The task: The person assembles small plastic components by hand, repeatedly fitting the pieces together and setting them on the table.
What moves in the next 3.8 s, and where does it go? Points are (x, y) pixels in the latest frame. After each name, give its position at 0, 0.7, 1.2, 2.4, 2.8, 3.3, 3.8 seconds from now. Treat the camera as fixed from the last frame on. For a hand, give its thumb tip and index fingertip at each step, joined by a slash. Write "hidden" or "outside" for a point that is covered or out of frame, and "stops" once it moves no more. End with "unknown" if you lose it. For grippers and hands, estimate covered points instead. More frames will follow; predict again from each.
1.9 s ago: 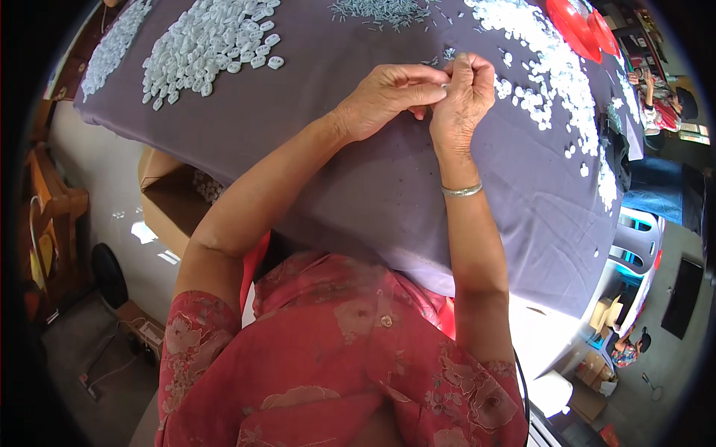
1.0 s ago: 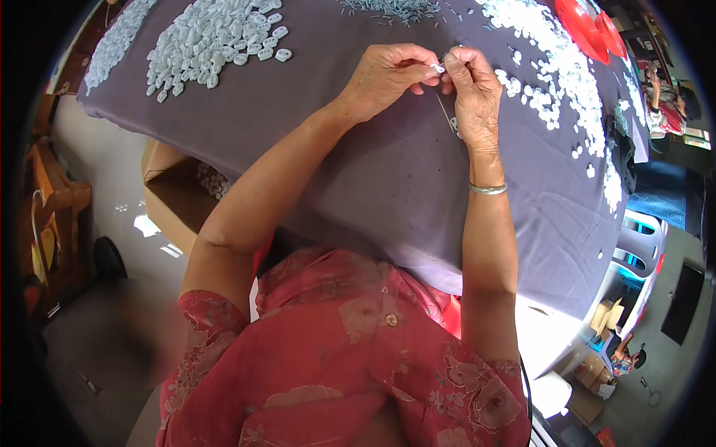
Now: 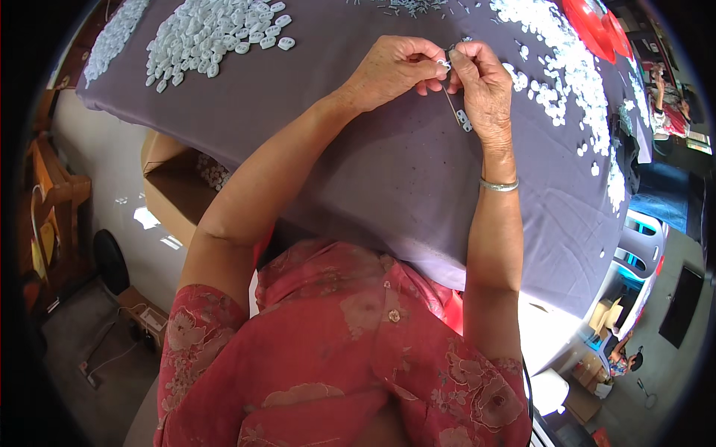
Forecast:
white two-hole plastic piece: (444, 65) (445, 67) (442, 67) (441, 65) (441, 58) (435, 54) (428, 50)
left hand: (445, 67)/(448, 65) (445, 69)/(448, 69) (444, 68)/(445, 72) (444, 65)/(445, 65) (439, 56)/(442, 58) (433, 56)/(435, 55) (423, 52)/(426, 52)
right hand: (455, 53)/(451, 57) (455, 54)/(452, 58) (448, 54)/(447, 58) (489, 85)/(486, 82) (473, 120)/(474, 115) (506, 113)/(508, 109) (495, 95)/(499, 94)

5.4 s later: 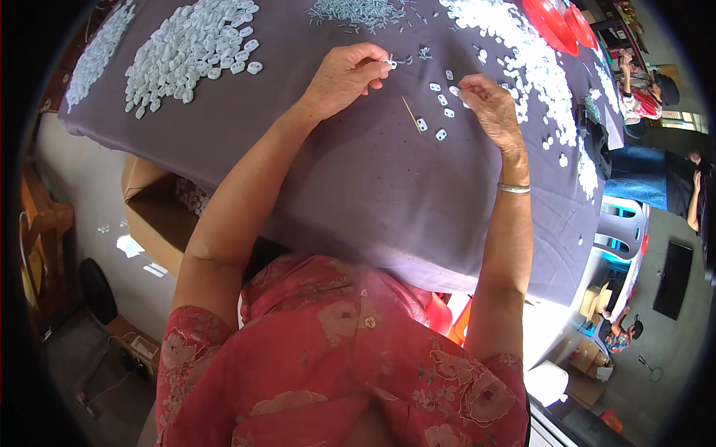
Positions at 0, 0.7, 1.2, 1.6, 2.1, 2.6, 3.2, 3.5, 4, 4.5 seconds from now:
white two-hole plastic piece: (392, 65) (392, 65) (393, 64) (392, 64) (394, 64) (401, 76) (403, 80) stops
white two-hole plastic piece: (454, 91) (457, 91) (457, 91) (452, 87) (447, 81) (413, 59) (407, 66) stops
left hand: (385, 64)/(390, 67) (387, 65)/(391, 67) (389, 66)/(391, 67) (390, 66)/(391, 66) (391, 67)/(393, 67) (399, 76)/(398, 77) (399, 82)/(398, 83) stops
right hand: (463, 94)/(461, 87) (471, 93)/(467, 86) (464, 96)/(468, 91) (458, 85)/(467, 92) (448, 84)/(453, 80) (419, 56)/(417, 50) (415, 64)/(410, 57) stops

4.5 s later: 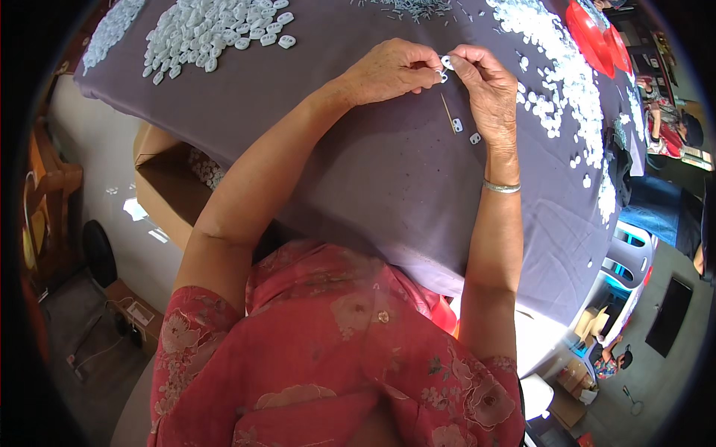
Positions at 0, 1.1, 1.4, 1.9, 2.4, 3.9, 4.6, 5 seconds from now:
white two-hole plastic piece: (442, 77) (439, 68) (439, 69) (439, 72) (432, 75) (422, 76) (408, 79) (411, 83)
white two-hole plastic piece: (447, 63) (441, 63) (441, 65) (441, 70) (433, 74) (424, 74) (410, 78) (413, 82)
left hand: (438, 78)/(436, 79) (436, 67)/(435, 75) (432, 68)/(432, 78) (443, 60)/(437, 76) (438, 65)/(425, 81) (422, 59)/(412, 83) (406, 70)/(392, 79) (408, 74)/(392, 77)
right hand: (455, 60)/(451, 53) (434, 77)/(440, 62) (430, 75)/(440, 63) (430, 73)/(440, 61) (420, 76)/(439, 72) (408, 85)/(434, 91) (390, 94)/(421, 76) (396, 89)/(417, 82)

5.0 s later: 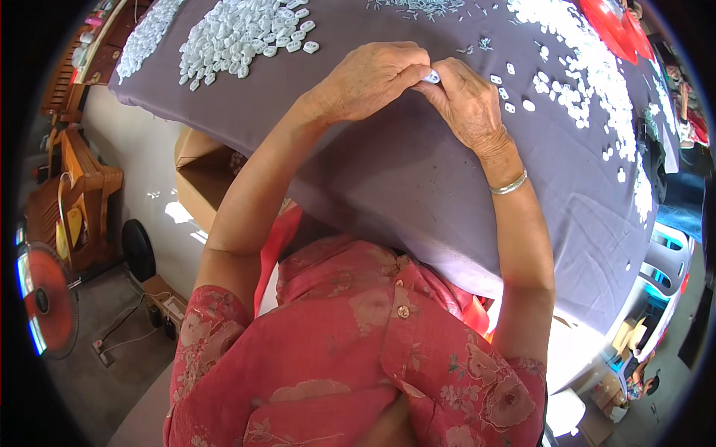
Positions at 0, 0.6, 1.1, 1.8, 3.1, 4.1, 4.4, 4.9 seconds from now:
white two-hole plastic piece: (431, 77) (379, 62) hidden hidden hidden hidden hidden hidden
white two-hole plastic piece: (432, 76) (380, 61) hidden hidden hidden hidden hidden hidden
white two-hole plastic piece: hidden hidden hidden hidden (484, 65) (441, 33) (444, 34) (448, 39)
left hand: (425, 68)/(412, 73) (372, 54)/(364, 60) (261, 32)/(255, 45) (450, 45)/(444, 46) (467, 61)/(468, 38) (439, 34)/(445, 30) (440, 36)/(445, 32) (448, 41)/(457, 39)
right hand: (418, 84)/(437, 76) (420, 84)/(441, 77) (428, 80)/(446, 86) (553, 111)/(552, 107) (486, 62)/(482, 53) (494, 52)/(494, 47) (466, 54)/(469, 50) (481, 61)/(483, 59)

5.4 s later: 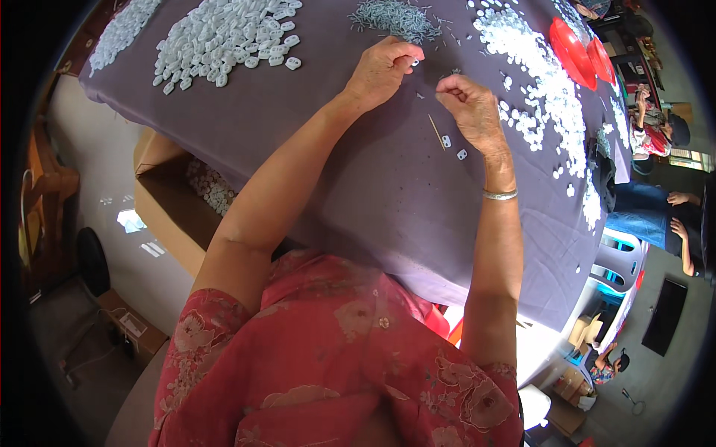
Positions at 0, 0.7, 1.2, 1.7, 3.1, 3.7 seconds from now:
right hand: (442, 95)/(440, 90) (434, 94)/(435, 88) (455, 93)/(454, 95) (478, 67)/(485, 69) (463, 84)/(461, 78) (482, 77)/(483, 75)

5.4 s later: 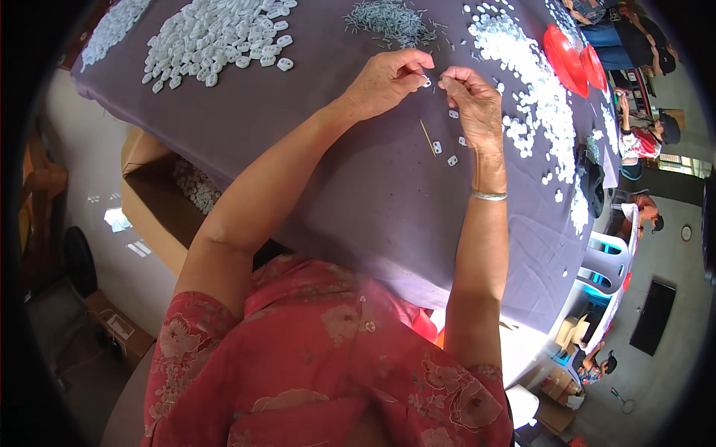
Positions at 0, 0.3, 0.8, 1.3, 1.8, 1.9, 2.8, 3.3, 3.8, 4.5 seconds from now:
white two-hole plastic piece: hidden hidden hidden hidden hidden hidden (475, 138) (482, 134) (444, 76) (440, 78)
small gray metal pin: (437, 78) (430, 78) (428, 80) (423, 81) (426, 76) (428, 79) (428, 80) (434, 82) stops
right hand: (444, 81)/(441, 76) (439, 76)/(435, 73) (437, 79)/(432, 76) (431, 78)/(427, 76) (438, 77)/(434, 70) (454, 78)/(450, 68) (480, 139)/(480, 134) (482, 132)/(486, 133) (449, 77)/(448, 71) (444, 79)/(443, 73)

